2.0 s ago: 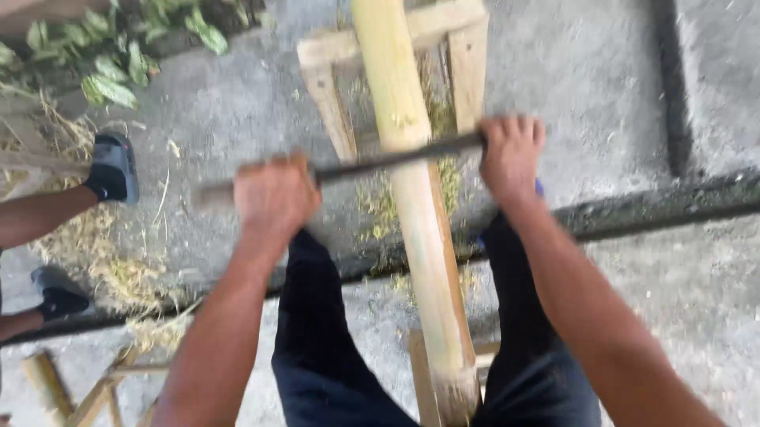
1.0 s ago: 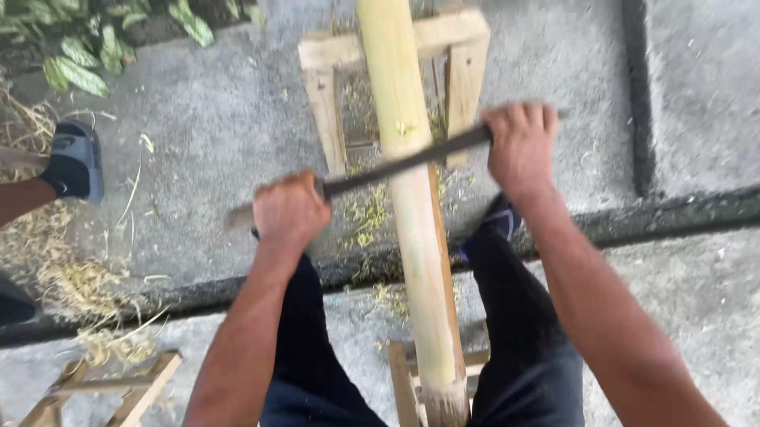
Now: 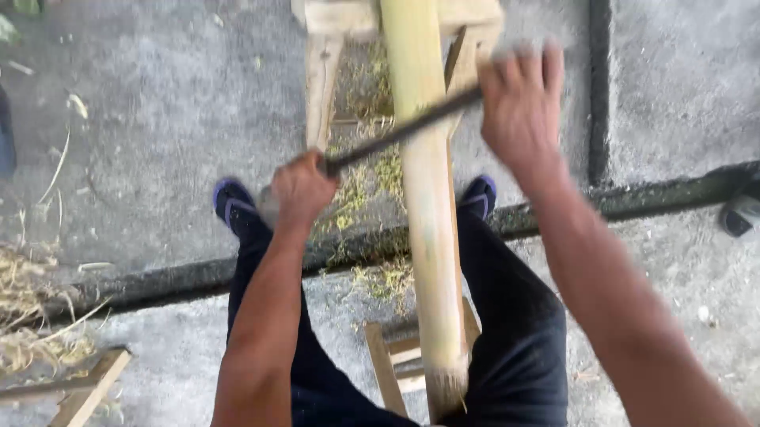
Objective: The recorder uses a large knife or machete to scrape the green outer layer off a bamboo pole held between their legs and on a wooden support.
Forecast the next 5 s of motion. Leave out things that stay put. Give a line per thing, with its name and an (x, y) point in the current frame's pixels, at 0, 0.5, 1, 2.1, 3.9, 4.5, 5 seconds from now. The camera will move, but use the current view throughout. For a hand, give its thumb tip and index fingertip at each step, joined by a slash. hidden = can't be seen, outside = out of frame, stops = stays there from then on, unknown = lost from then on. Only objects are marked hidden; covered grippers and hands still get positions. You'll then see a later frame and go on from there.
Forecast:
machete with wooden handle: (380, 142) (282, 245) (337, 356) (347, 377) (362, 378) (369, 379) (364, 385)
left hand: (339, 188)/(322, 184) (347, 323)/(336, 320) (391, 398)/(381, 397) (375, 394)/(375, 381) (383, 389)/(376, 374) (377, 387)/(375, 385) (376, 394)/(377, 389)
right hand: (499, 115)/(484, 89) (415, 147)/(434, 103) (434, 362)/(474, 318) (454, 384)/(456, 360) (541, 378)/(525, 371) outside/(631, 410) unknown

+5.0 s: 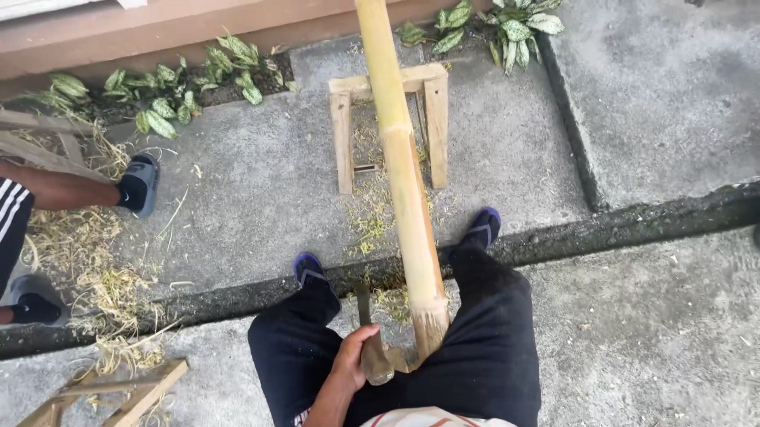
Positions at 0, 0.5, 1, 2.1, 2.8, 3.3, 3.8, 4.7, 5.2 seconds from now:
machete with wooden handle: (366, 323) (366, 316) (377, 330) (359, 297) (350, 289) (345, 273) (353, 264) (353, 282) (347, 292)
long bamboo pole: (395, 130) (395, 130) (395, 130) (395, 130) (395, 130) (395, 130) (388, 133) (379, 147) (383, 150)
left hand: (375, 327)/(377, 332) (375, 324)/(382, 328) (386, 341)/(395, 346) (367, 308)/(372, 308) (367, 297)/(368, 307) (363, 283)/(364, 290) (365, 274)/(370, 283) (370, 286)/(374, 296) (357, 300)/(374, 307)

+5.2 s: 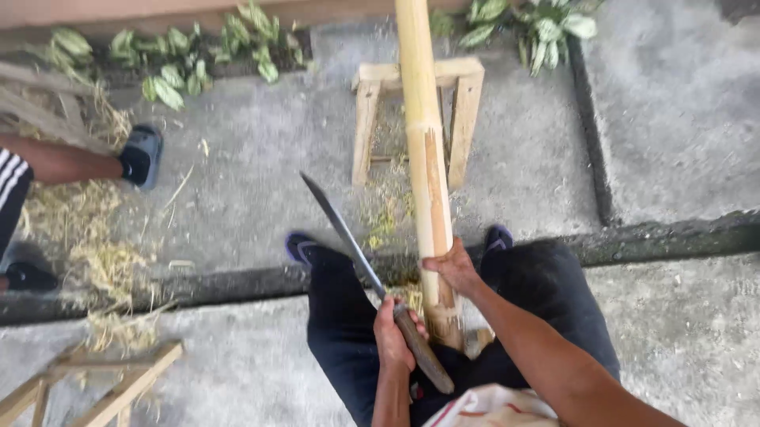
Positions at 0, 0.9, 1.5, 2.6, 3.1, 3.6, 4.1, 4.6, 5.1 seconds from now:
machete with wooden handle: (374, 282) (373, 187) (390, 126) (399, 204) (408, 293) (401, 195) (392, 138) (405, 202) (405, 285)
long bamboo pole: (424, 128) (415, 142) stops
left hand: (385, 293)/(402, 300) (376, 216)/(378, 233) (380, 131)/(360, 143) (395, 205)/(367, 216) (399, 297)/(377, 306) (394, 198)/(370, 215) (392, 135)/(368, 146) (398, 205)/(374, 216) (399, 283)/(376, 294)
right hand: (418, 262)/(443, 237) (434, 242)/(452, 244) (451, 121)/(465, 115) (461, 205)/(479, 192) (472, 286)/(490, 273) (462, 189)/(478, 177) (457, 134)/(470, 124) (461, 197)/(479, 184) (469, 277)/(482, 260)

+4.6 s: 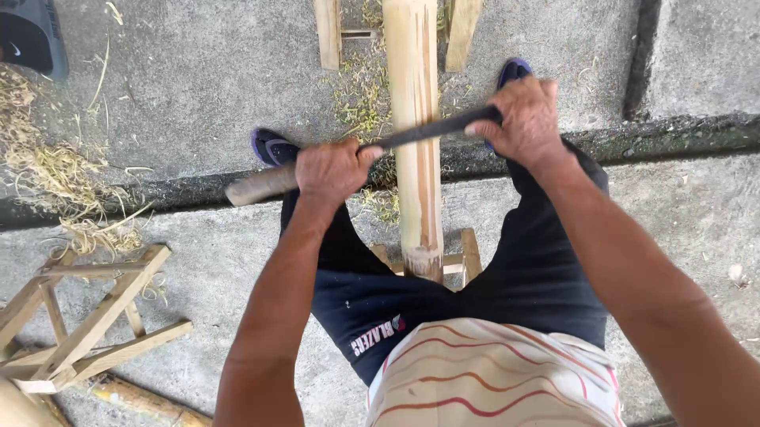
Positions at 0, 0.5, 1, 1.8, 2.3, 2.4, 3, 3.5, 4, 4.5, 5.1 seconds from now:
machete with wooden handle: (392, 140) (391, 241) (372, 30) (369, 30) (388, 165) (388, 203) (370, 54) (384, 190) (385, 166) (388, 213) (380, 195)
left hand: (382, 148)/(352, 158) (383, 243)/(359, 250) (363, 41)/(330, 64) (354, 46)/(323, 68) (374, 178)/(344, 189) (376, 209)/(349, 219) (352, 72)/(323, 92) (367, 196)/(337, 209) (364, 179)/(335, 190) (374, 216)/(347, 226) (370, 205)/(341, 215)
right hand: (466, 133)/(493, 112) (467, 232)/(484, 211) (462, 22)/(492, 11) (455, 17)/outside (455, 156)/(484, 136) (456, 192)/(480, 172) (448, 38)/(477, 16) (452, 178)/(474, 154) (447, 160)/(474, 137) (455, 198)/(479, 179) (455, 197)/(474, 176)

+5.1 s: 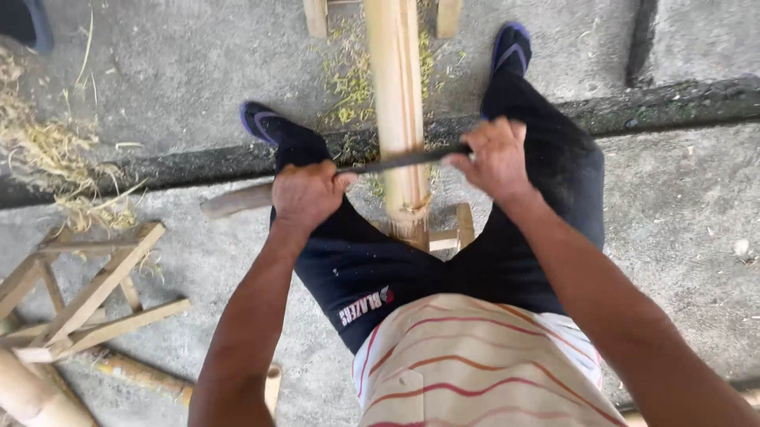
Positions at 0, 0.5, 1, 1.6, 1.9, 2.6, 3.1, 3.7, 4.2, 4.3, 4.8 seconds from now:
machete with wooden handle: (370, 167) (375, 222) (377, 181) (378, 137) (377, 171) (376, 169) (376, 166) (374, 172) (371, 140) (373, 93) (381, 163)
left hand: (360, 177)/(330, 187) (364, 216)/(339, 218) (361, 180)/(334, 187) (363, 162)/(337, 171) (363, 181)/(339, 183) (361, 181)/(337, 185) (362, 180)/(337, 188) (358, 175)/(334, 179) (353, 160)/(327, 165) (354, 121)/(326, 133) (368, 171)/(338, 178)
right hand: (448, 170)/(469, 148) (449, 212)/(470, 200) (448, 173)/(473, 151) (450, 144)/(480, 126) (448, 170)/(475, 148) (443, 176)/(468, 156) (450, 166)/(472, 145) (457, 166)/(474, 141) (451, 138)/(473, 115) (456, 90)/(478, 65) (463, 161)/(480, 134)

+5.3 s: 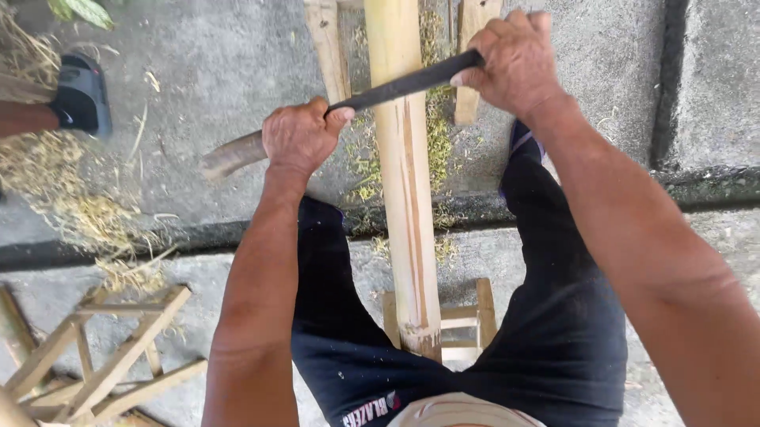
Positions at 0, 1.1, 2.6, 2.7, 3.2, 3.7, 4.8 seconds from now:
machete with wooden handle: (370, 97) (379, 199) (382, 201) (380, 242) (369, 167) (371, 156) (369, 208)
left hand: (355, 110)/(325, 122) (369, 210)/(339, 219) (366, 212)/(340, 224) (366, 245)/(339, 254) (350, 181)/(325, 195) (359, 174)/(331, 190) (354, 220)/(329, 229)
right hand: (457, 84)/(474, 64) (458, 190)/(482, 170) (465, 190)/(484, 175) (459, 227)/(478, 206) (446, 152)/(469, 136) (454, 148)/(478, 129) (452, 205)/(476, 183)

